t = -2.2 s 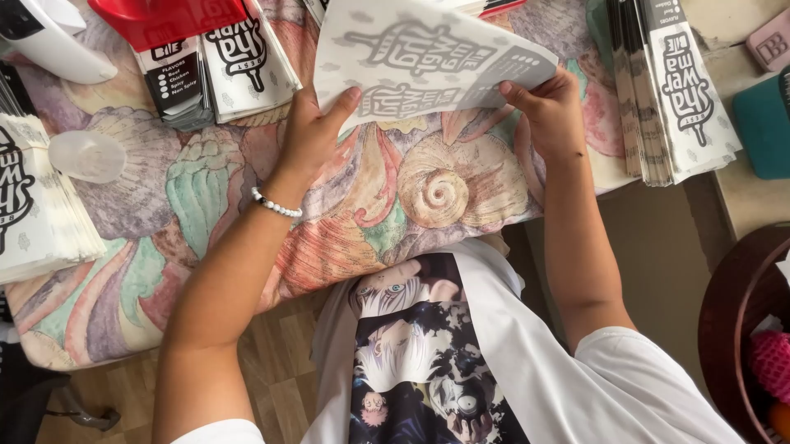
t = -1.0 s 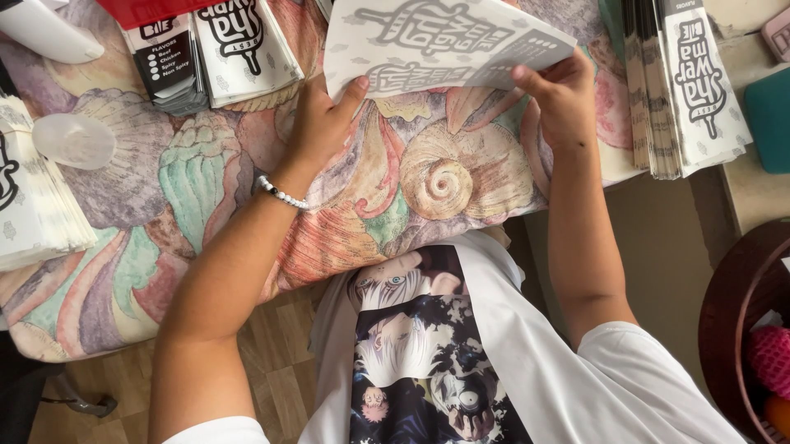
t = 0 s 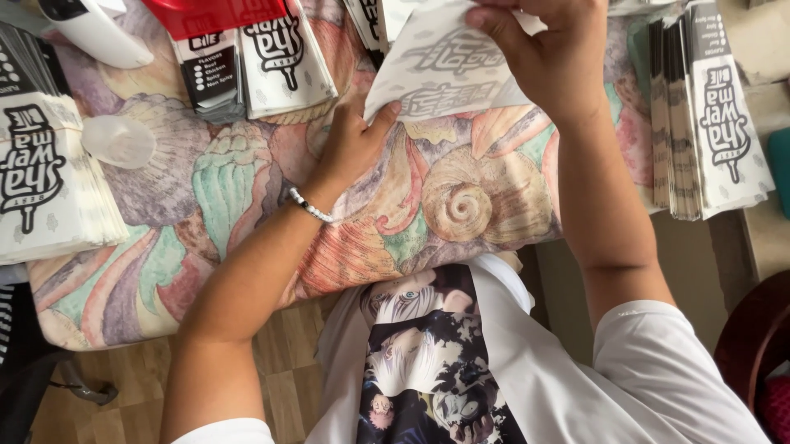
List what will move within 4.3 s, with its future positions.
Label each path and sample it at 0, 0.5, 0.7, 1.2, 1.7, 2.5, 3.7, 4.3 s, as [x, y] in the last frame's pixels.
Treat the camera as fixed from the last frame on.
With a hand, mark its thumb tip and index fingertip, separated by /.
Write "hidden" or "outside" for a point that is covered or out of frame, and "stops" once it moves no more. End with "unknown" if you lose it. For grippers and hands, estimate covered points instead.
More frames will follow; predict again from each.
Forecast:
white printed shawarma paper wrapper: [454, 68] [456, 110] [472, 122] [450, 164] [450, 183] stops
left hand: [398, 101]/[400, 88] [417, 158]/[420, 100] [400, 144]/[407, 74] [382, 129]/[372, 96] [384, 99]/[389, 104] [370, 99]/[377, 106] [378, 95]/[380, 105] [376, 101]/[378, 108]
right hand: [467, 4]/[493, 27] [517, 65]/[516, 56] [498, 46]/[514, 46] [434, 99]/[439, 94] [403, 112]/[402, 105] [477, 114]/[474, 113] [520, 127]/[518, 123] [521, 126]/[517, 125]

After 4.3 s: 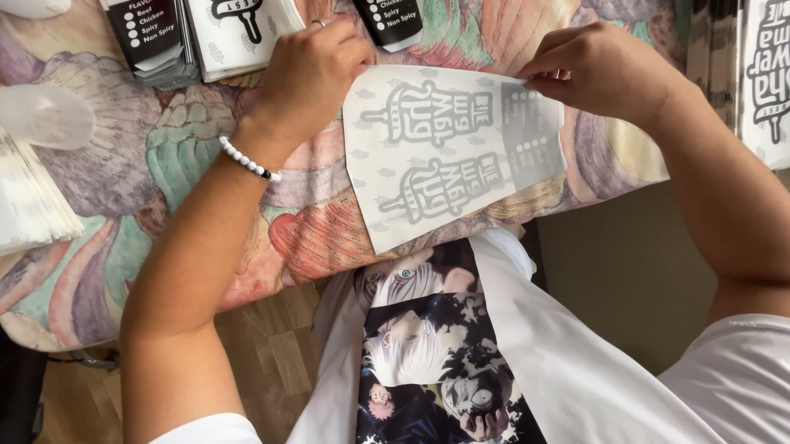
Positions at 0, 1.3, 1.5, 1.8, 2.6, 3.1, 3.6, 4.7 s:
white printed shawarma paper wrapper: [444, 148] [453, 165] [452, 165] stops
left hand: [356, 56]/[359, 64] [371, 96]/[383, 90] [355, 102]/[386, 97] [358, 100]/[389, 95] [334, 99]/[319, 107] [404, 130]/[421, 93] [416, 152]/[411, 91] [370, 119]/[387, 74]
right hand: [529, 83]/[524, 81] [537, 100]/[490, 83] [537, 99]/[488, 84] [539, 103]/[457, 86] [535, 101]/[450, 93] [536, 101]/[450, 89] [528, 113]/[459, 88] [524, 107]/[449, 90]

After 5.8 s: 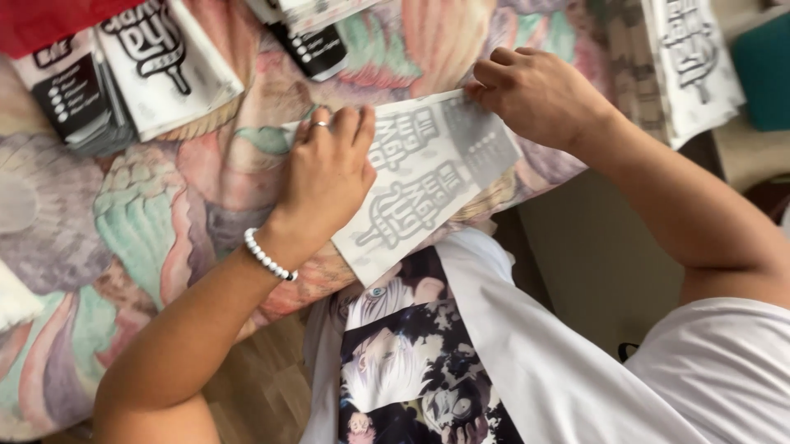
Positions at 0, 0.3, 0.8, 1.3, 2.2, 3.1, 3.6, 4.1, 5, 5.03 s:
left hand: [367, 159]/[368, 107] [370, 156]/[376, 104] [344, 154]/[348, 113] [351, 156]/[358, 111] [341, 163]/[342, 116] [338, 160]/[341, 111] [337, 158]/[343, 106] [338, 160]/[344, 109] [351, 153]/[345, 109] [350, 153]/[345, 109]
right hand: [473, 91]/[481, 91] [487, 77]/[480, 74] [468, 111]/[454, 104] [380, 125]/[378, 124] [375, 129]/[371, 123] outside outside outside [376, 132]/[376, 121] [382, 129]/[383, 122]

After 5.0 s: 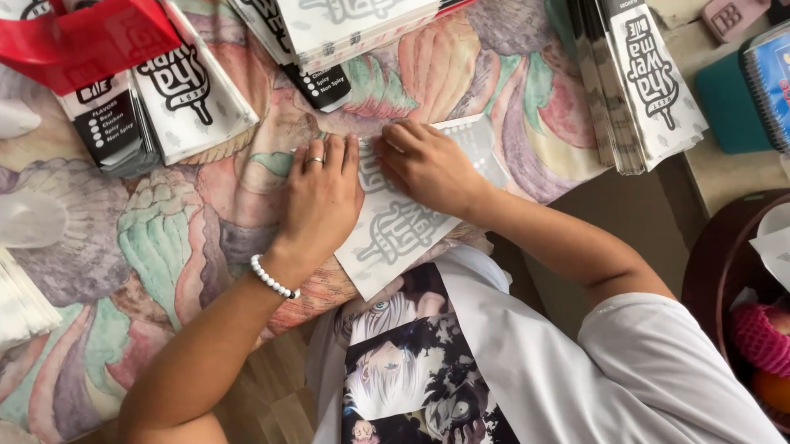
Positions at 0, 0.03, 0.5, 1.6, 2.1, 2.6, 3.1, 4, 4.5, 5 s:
white printed shawarma paper wrapper: [401, 197] [400, 198] [401, 197] [407, 196] [435, 112] [391, 133] [438, 154] [409, 132] [425, 122] [418, 127]
left hand: [357, 177]/[353, 139] [357, 177]/[353, 139] [358, 176]/[363, 138] [402, 162]/[408, 126] [383, 128]/[374, 115] [356, 188]/[363, 154] [351, 160]/[343, 133] [321, 135]/[325, 129] [314, 131]/[315, 128] [316, 143]/[315, 131]
right hand: [381, 158]/[381, 149] [386, 156]/[387, 149] [449, 139]/[450, 139] [457, 142]/[462, 96] [489, 135]/[493, 88] [494, 96]/[529, 113] [428, 108]/[455, 102] [432, 145]/[441, 99] [474, 103]/[475, 71] [467, 112]/[471, 100]

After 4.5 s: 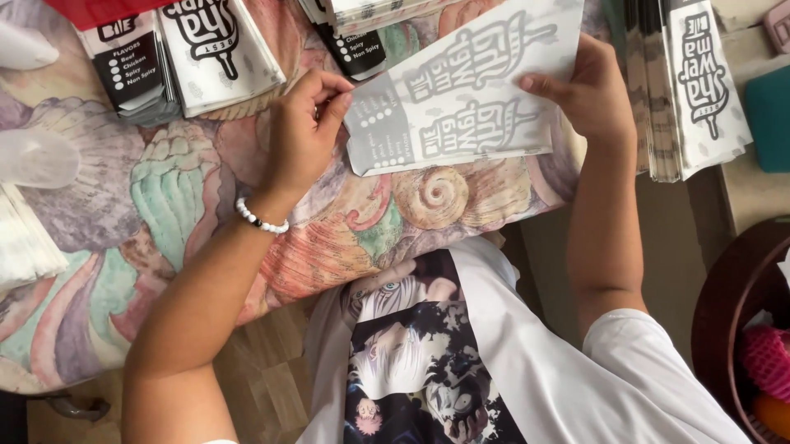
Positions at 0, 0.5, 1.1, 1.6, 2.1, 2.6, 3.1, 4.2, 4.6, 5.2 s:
white printed shawarma paper wrapper: [467, 99] [456, 104] [457, 106] [472, 125] [468, 128] [464, 133] [458, 136] [464, 132] [464, 134] [457, 127]
left hand: [349, 95]/[351, 92] [348, 110]/[349, 96] [348, 104]/[349, 97] [375, 155]/[381, 156] [391, 184]/[393, 181] [380, 178]/[380, 178] [385, 181]/[395, 179] [381, 182]/[398, 181] [377, 179]/[396, 181] [382, 176]/[395, 177]
right hand: [520, 84]/[525, 50] [509, 94]/[514, 81] [430, 175]/[428, 169] [427, 205]/[431, 185] [428, 207]/[428, 186] [428, 174]/[428, 170] [432, 174]/[429, 171] [454, 172]/[449, 170] [466, 168]/[461, 168] [474, 162]/[470, 160]

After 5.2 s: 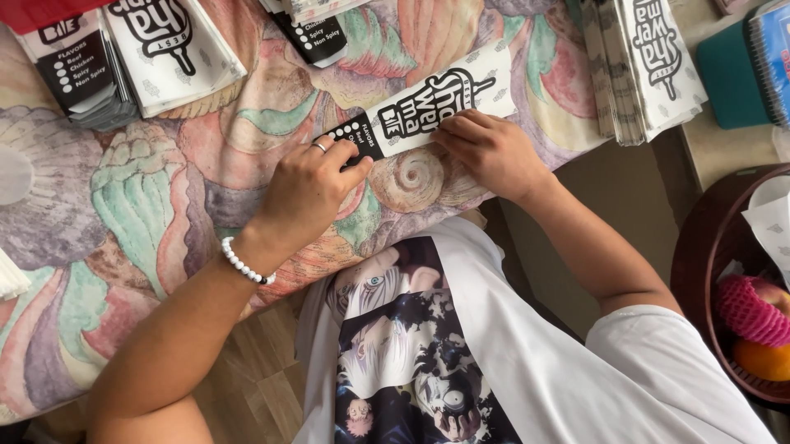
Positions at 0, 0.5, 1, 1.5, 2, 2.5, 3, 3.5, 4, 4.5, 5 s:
left hand: [352, 164]/[365, 164] [353, 164]/[364, 166] [350, 159]/[370, 158] [347, 163]/[367, 154] [344, 164]/[370, 161] [351, 170]/[375, 155] [350, 172]/[371, 156] [351, 177]/[377, 150] [345, 173]/[392, 143] [345, 178]/[386, 149] [348, 161]/[367, 153]
right hand: [442, 141]/[439, 140] [452, 137]/[442, 139] [466, 133]/[462, 136] [415, 153]/[409, 154] [466, 130]/[463, 132] [463, 135]/[459, 130] [366, 136]/[360, 118] [399, 102]/[388, 104] [500, 39]/[489, 38] [431, 180]/[427, 141] [470, 149]/[475, 132]

